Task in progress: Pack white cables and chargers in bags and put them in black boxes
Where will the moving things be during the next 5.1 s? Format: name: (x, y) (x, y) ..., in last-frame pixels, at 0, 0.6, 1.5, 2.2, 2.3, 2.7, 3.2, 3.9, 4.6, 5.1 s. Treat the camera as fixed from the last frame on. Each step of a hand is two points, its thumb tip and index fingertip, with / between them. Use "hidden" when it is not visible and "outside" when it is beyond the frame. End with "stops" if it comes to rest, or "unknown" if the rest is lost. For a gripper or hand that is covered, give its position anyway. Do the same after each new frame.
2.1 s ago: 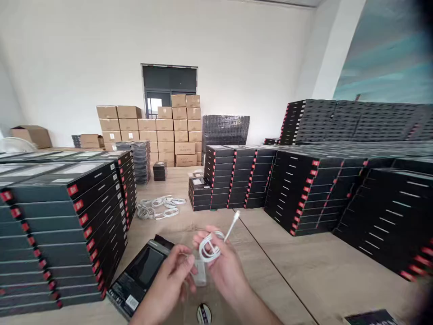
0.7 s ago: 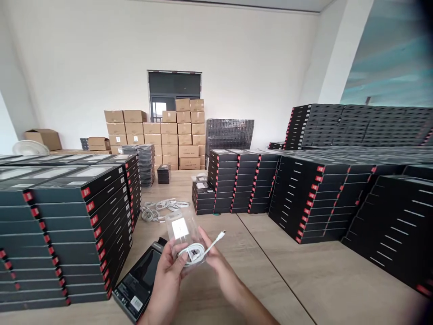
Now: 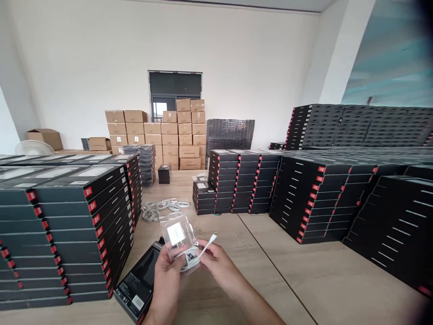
coiled white cable: (191, 258) (184, 268) (191, 276) (192, 280) (192, 281) (188, 285) (186, 276) (185, 276) (186, 281) (180, 271)
clear tray with white charger: (181, 245) (175, 253) (184, 260) (187, 262) (187, 263) (185, 266) (180, 260) (178, 261) (181, 263) (175, 254)
left hand: (189, 251)/(183, 243) (180, 256)/(177, 230) (188, 257)/(180, 230) (192, 262)/(188, 236) (191, 262)/(188, 237) (189, 264)/(188, 244) (181, 258)/(178, 238) (179, 264)/(178, 241) (184, 270)/(185, 243) (174, 259)/(176, 236)
right hand: (195, 250)/(191, 240) (196, 250)/(190, 238) (202, 241)/(204, 236) (198, 247)/(189, 239) (199, 249)/(190, 241) (196, 253)/(188, 245) (196, 252)/(184, 236) (194, 253)/(182, 236) (194, 259)/(187, 231) (188, 266)/(184, 244)

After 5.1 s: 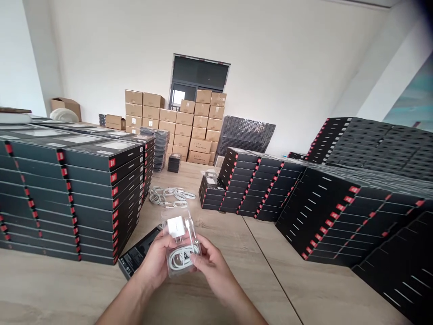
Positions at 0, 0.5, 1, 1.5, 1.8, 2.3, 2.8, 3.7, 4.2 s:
coiled white cable: (183, 258) (183, 270) (198, 272) (188, 229) (193, 229) (192, 238) hidden hidden hidden
clear tray with white charger: (179, 241) (183, 253) (203, 257) (200, 226) (206, 225) (204, 233) (207, 244) (199, 257) (200, 263)
black retail box with window: (139, 255) (139, 255) (148, 253) (157, 267) (163, 251) (164, 250) (183, 254) (201, 256) (203, 261)
left hand: (179, 246)/(182, 225) (180, 253)/(187, 239) (173, 241)/(168, 222) (172, 270)/(177, 236) (174, 255)/(186, 220) (174, 254)/(186, 219) (182, 274)/(196, 226) (186, 242)/(189, 236) (187, 241)/(193, 238)
right hand: (191, 255)/(189, 234) (205, 240)/(201, 228) (222, 236)/(222, 231) (221, 234)/(224, 221) (229, 230)/(231, 218) (226, 233)/(228, 218) (211, 260)/(207, 243) (214, 245)/(212, 242) (216, 245)/(210, 242)

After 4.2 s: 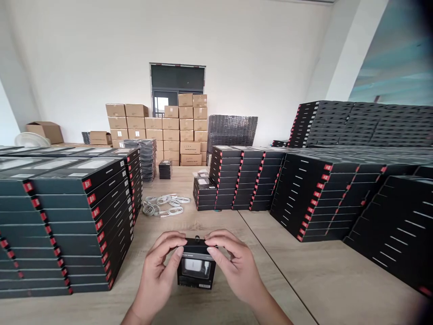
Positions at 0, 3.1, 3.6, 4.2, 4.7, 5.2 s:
black retail box with window: (205, 184) (205, 184) (200, 182) (169, 241) (168, 245) (171, 254)
left hand: (181, 247)/(187, 243) (137, 298)/(135, 298) (187, 247)/(188, 253) (164, 230)/(165, 222) (177, 237)/(151, 217) (176, 270)/(189, 230)
right hand: (209, 246)/(203, 244) (182, 262)/(179, 270) (208, 198)/(203, 185) (180, 274)/(177, 242) (178, 271)/(177, 241) (196, 253)/(192, 228)

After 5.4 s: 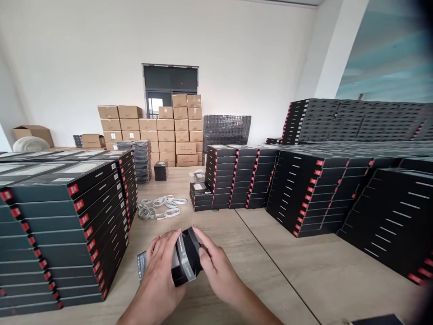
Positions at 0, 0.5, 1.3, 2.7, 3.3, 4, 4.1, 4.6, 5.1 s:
black retail box with window: (170, 259) (164, 260) (137, 281) stops
clear tray with white charger: hidden hidden (212, 265) (202, 293) stops
coiled white cable: (168, 213) (168, 213) (168, 213) (180, 214) (183, 264) (192, 260) (188, 253) (191, 258) (191, 259)
left hand: (174, 275)/(182, 232) (172, 270)/(180, 229) (169, 259)/(164, 234) (177, 246)/(176, 235) (186, 247)/(187, 257) (195, 261)/(193, 262) (190, 254)/(189, 257) (191, 260)/(192, 261) (188, 253)/(186, 265)
right hand: (201, 247)/(192, 227) (196, 248)/(188, 251) (215, 230)/(216, 236) (186, 219)/(186, 216) (189, 254)/(187, 242) (207, 232)/(208, 239) (206, 233)/(207, 238) (205, 243)/(196, 242) (203, 251)/(200, 260)

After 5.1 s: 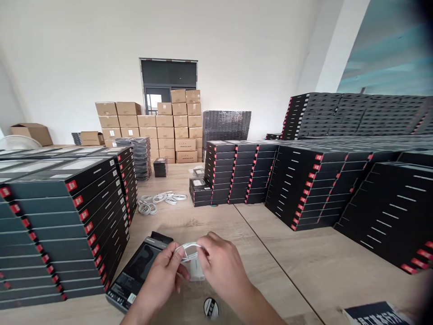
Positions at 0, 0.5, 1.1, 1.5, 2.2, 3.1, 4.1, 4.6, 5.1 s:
clear tray with white charger: (202, 286) (202, 286) (202, 286) (202, 286) (199, 243) (182, 238) (178, 250) (181, 253) (185, 257)
coiled white cable: (190, 252) (189, 251) (194, 255) (218, 250) (214, 245) (193, 255) (188, 264) (190, 269) (191, 271)
left hand: (188, 246)/(186, 258) (192, 254)/(193, 262) (199, 249)/(199, 261) (182, 252)/(183, 267) (192, 252)/(184, 249) (187, 245)/(184, 242) (183, 245)/(178, 230) (187, 248)/(181, 226) (190, 253)/(187, 230)
right hand: (203, 244)/(199, 253) (193, 241)/(193, 250) (200, 231)/(193, 228) (217, 229)/(217, 227) (219, 222)/(210, 220) (196, 242)/(188, 236) (194, 237)/(198, 237) (195, 238)/(194, 222) (193, 238)/(188, 228)

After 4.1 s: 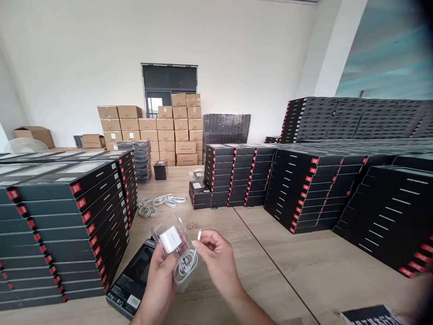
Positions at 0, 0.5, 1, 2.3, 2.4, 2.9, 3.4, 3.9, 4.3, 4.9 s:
black retail box with window: (134, 281) (134, 281) (134, 281) (134, 281) (134, 281) (134, 281) (134, 281) (144, 282) (156, 262) (175, 260)
clear tray with white charger: (177, 252) (180, 254) (183, 258) (176, 259) (175, 260) (168, 254) (183, 282) (193, 229) (192, 227) (196, 243)
coiled white cable: (186, 265) (188, 270) (190, 272) (182, 276) (181, 277) (174, 268) (181, 307) (181, 235) (179, 233) hidden
left hand: (182, 247)/(178, 232) (186, 250)/(180, 229) (188, 255)/(186, 232) (178, 261)/(177, 238) (177, 261)/(177, 238) (166, 256)/(164, 225) (180, 274)/(186, 243) (163, 264)/(159, 242) (170, 262)/(168, 224) (180, 279)/(182, 227)
right hand: (193, 239)/(197, 239) (193, 240)/(193, 225) (192, 241)/(187, 230) (192, 250)/(180, 234) (190, 251)/(178, 233) (187, 255)/(185, 231) (197, 240)/(191, 229) (212, 227)/(214, 218) (212, 226)/(213, 212) (203, 251)/(197, 238)

